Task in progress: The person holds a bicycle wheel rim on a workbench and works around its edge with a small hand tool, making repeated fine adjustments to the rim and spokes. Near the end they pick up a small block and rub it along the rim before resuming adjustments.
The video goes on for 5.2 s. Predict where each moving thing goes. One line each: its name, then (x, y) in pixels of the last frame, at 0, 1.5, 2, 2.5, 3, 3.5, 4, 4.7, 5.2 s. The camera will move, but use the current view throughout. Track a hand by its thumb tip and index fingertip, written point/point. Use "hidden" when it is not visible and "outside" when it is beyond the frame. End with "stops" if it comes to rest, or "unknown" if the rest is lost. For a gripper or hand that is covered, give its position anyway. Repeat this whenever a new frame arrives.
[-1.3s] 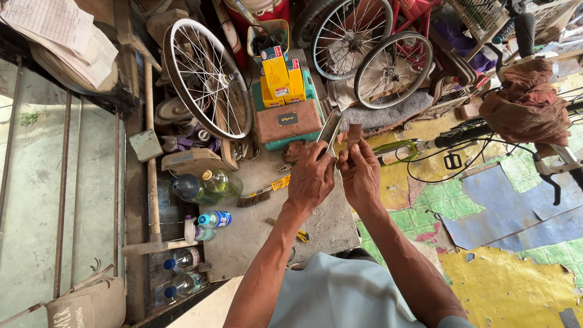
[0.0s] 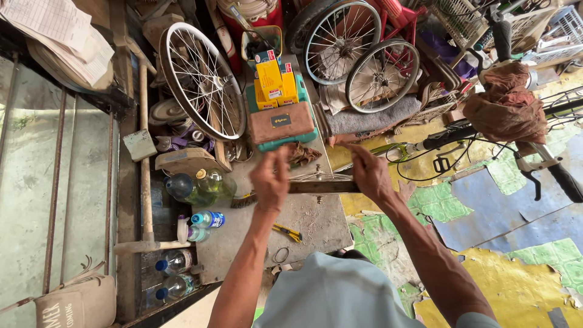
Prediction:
bare spoked bicycle wheel rim: (314, 185) (285, 188) (289, 190) (290, 189) stops
small brown sandpaper piece: (341, 139) (306, 196) hidden hidden hidden hidden hidden hidden hidden
left hand: (283, 152)/(287, 155) (290, 157)/(278, 157) (299, 154)/(285, 154) (302, 152)/(288, 153) (305, 153)/(291, 155) stops
right hand: (355, 157)/(346, 147) (310, 202)/(305, 193) (292, 208)/(289, 206) (293, 205)/(291, 203) (296, 206)/(297, 209) (289, 213)/(293, 210) (294, 210)/(295, 211) stops

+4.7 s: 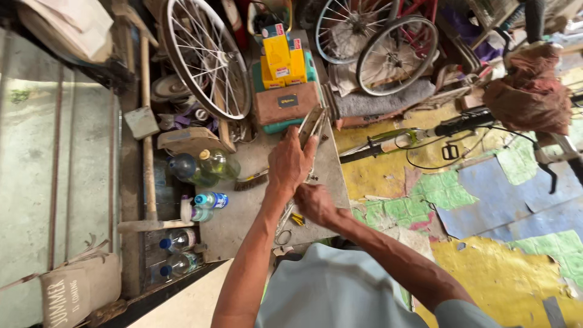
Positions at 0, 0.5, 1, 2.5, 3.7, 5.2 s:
bare spoked bicycle wheel rim: (300, 173) (300, 172) (301, 170) (304, 166) (304, 167) (308, 161)
left hand: (314, 135)/(298, 131) (316, 135)/(300, 135) (315, 135)/(298, 134) (325, 134)/(306, 128) (321, 128)/(304, 135) (330, 130)/(311, 130)
right hand: (298, 193)/(302, 196) (295, 192)/(301, 193) (298, 189)/(301, 191) (302, 192)/(302, 192) (331, 160)/(324, 149) (314, 156)/(313, 155)

